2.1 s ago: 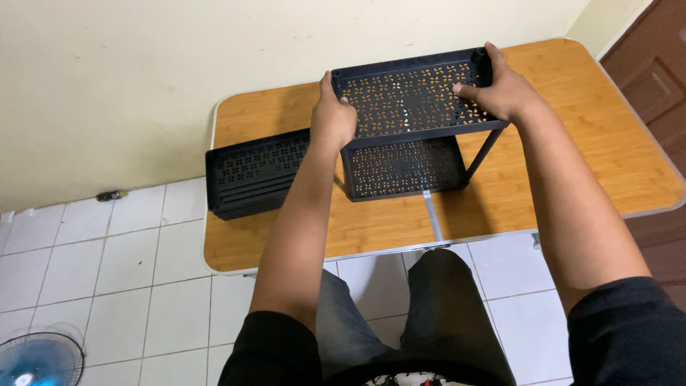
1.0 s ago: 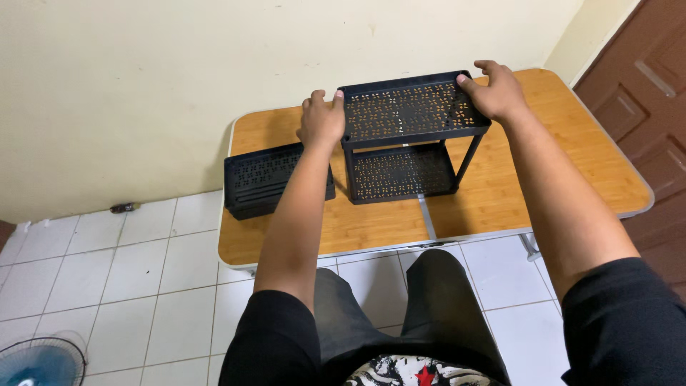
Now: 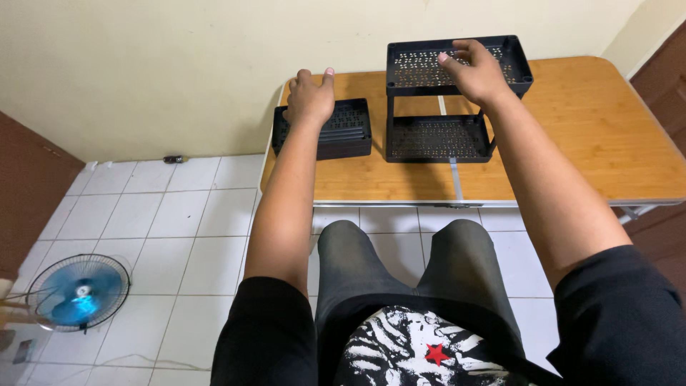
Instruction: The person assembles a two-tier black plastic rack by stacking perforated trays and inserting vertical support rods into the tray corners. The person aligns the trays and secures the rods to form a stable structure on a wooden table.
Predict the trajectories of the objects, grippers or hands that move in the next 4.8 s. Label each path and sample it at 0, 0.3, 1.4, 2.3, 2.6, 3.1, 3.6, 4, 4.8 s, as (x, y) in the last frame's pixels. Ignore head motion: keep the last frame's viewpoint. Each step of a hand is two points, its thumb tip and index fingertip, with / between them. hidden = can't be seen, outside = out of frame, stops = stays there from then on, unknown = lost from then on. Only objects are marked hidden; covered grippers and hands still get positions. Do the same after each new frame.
black plastic support rod: (327, 131) (327, 131) (327, 131) (317, 130) (316, 131) (305, 118) (303, 110) (321, 92) (388, 64)
left hand: (330, 71)/(306, 75) (313, 81)/(290, 83) (284, 127)/(273, 126) (282, 145)/(284, 131) (282, 141)/(283, 135) (275, 122)/(272, 113) (276, 104)/(265, 92) (299, 81)/(292, 69) (386, 64)/(381, 49)
right hand: (441, 58)/(458, 44) (407, 68)/(419, 55) (339, 119)/(345, 106) (360, 135)/(347, 125) (361, 137)/(348, 124) (357, 129)/(348, 118) (349, 130)/(346, 119) (362, 124)/(360, 109) (411, 108)/(416, 93)

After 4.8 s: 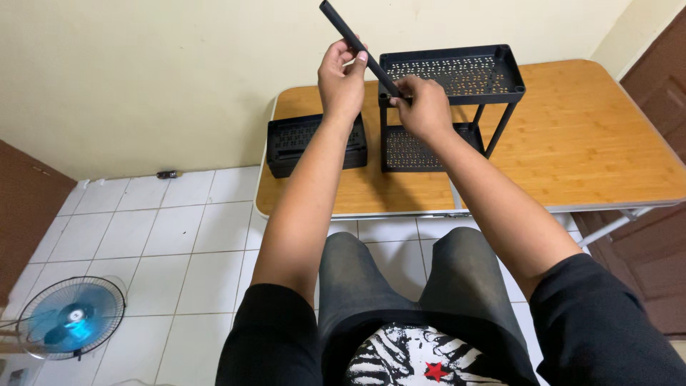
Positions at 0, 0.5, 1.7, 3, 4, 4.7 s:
black plastic support rod: (364, 56) (387, 36) (388, 19) (383, 18) stops
left hand: (364, 56)/(359, 41) (394, 50)/(392, 33) (405, 16)/(400, 19) (407, 18)/(390, 41) (388, 11)/(390, 19) (392, 14)/(394, 31)
right hand: (392, 100)/(396, 86) (392, 88)/(393, 74) (392, 89)/(394, 85) (384, 91)/(385, 81) (394, 89)/(381, 75) (391, 91)/(383, 82)

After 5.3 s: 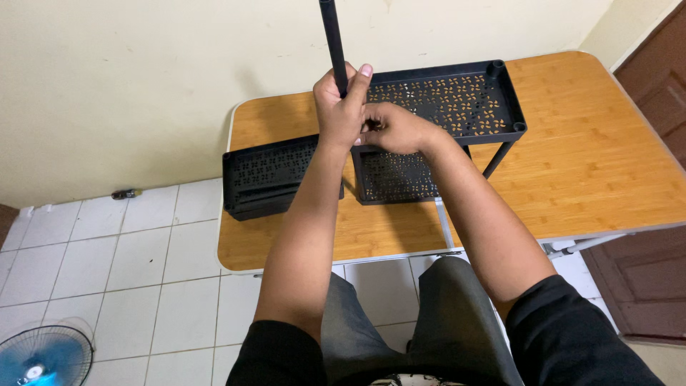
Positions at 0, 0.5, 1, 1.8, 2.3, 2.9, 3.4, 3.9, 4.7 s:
left hand: (367, 69)/(354, 97) (354, 63)/(353, 93) (345, 65)/(356, 74) (367, 70)/(359, 93) (343, 66)/(358, 87) (341, 71)/(356, 80) (359, 68)/(362, 86) (354, 65)/(353, 97) (347, 73)/(355, 79)

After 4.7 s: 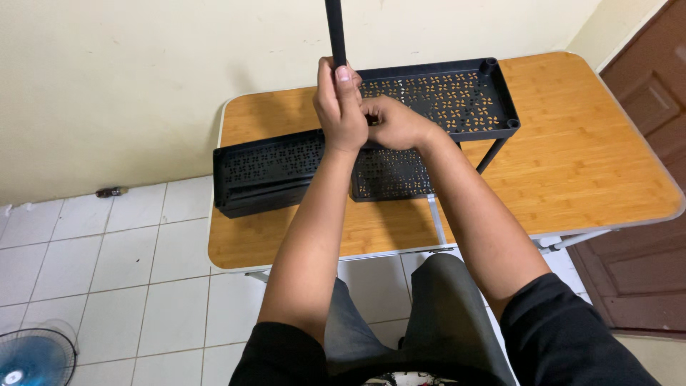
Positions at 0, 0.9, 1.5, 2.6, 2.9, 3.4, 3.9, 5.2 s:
left hand: (345, 67)/(353, 74) (361, 58)/(356, 90) (350, 62)/(354, 56) (335, 56)/(357, 57) (349, 51)/(364, 60) (346, 60)/(365, 72) (364, 47)/(359, 83) (339, 56)/(358, 68)
right hand: (362, 134)/(350, 128) (361, 137)/(359, 124) stops

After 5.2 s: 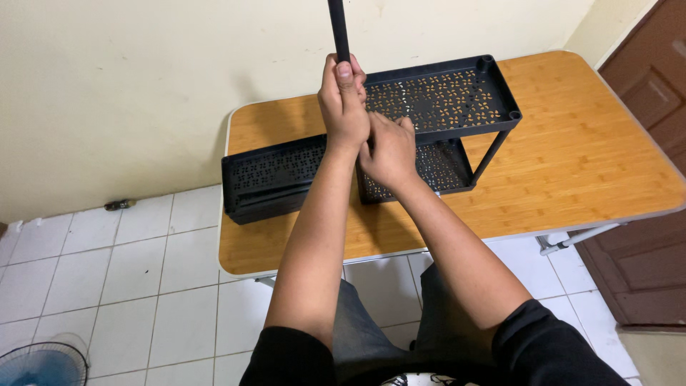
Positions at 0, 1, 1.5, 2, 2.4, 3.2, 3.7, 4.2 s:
black plastic support rod: (344, 66) (346, 69) (343, 69) (344, 73) (346, 74) (347, 80) (364, 82) (392, 85)
left hand: (340, 64)/(359, 75) (364, 54)/(361, 89) (361, 53)/(356, 90) (364, 60)/(357, 93) (366, 65)/(352, 94) (368, 63)/(360, 91) (349, 118)/(357, 107) (356, 138)/(363, 127)
right hand: (363, 142)/(364, 129) (355, 139)/(367, 130) (355, 141)/(367, 130) (355, 141)/(364, 133) (352, 142)/(367, 134) (352, 149)/(363, 122) (365, 157)/(364, 134) (381, 165)/(374, 138)

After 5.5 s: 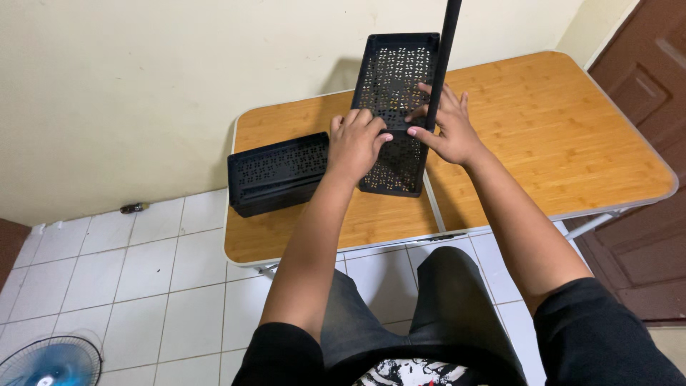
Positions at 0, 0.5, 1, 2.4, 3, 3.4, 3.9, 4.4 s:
two-tier black plastic rack: (398, 114) (392, 111) (389, 110) (392, 134) stops
black plastic support rod: (442, 59) (445, 57) (446, 55) (439, 101) stops
left hand: (392, 136)/(382, 130) (397, 134)/(388, 127) (398, 131)/(388, 123) (365, 164)/(329, 135) (320, 177)/(288, 155) (291, 190)/(265, 172) (271, 196)/(268, 186) (269, 199)/(273, 189)
right hand: (409, 134)/(412, 123) (417, 125)/(419, 97) (418, 116)/(422, 90) (426, 156)/(439, 136) (356, 186)/(360, 172) (325, 197)/(328, 182) (313, 194)/(312, 182) (315, 188)/(311, 187)

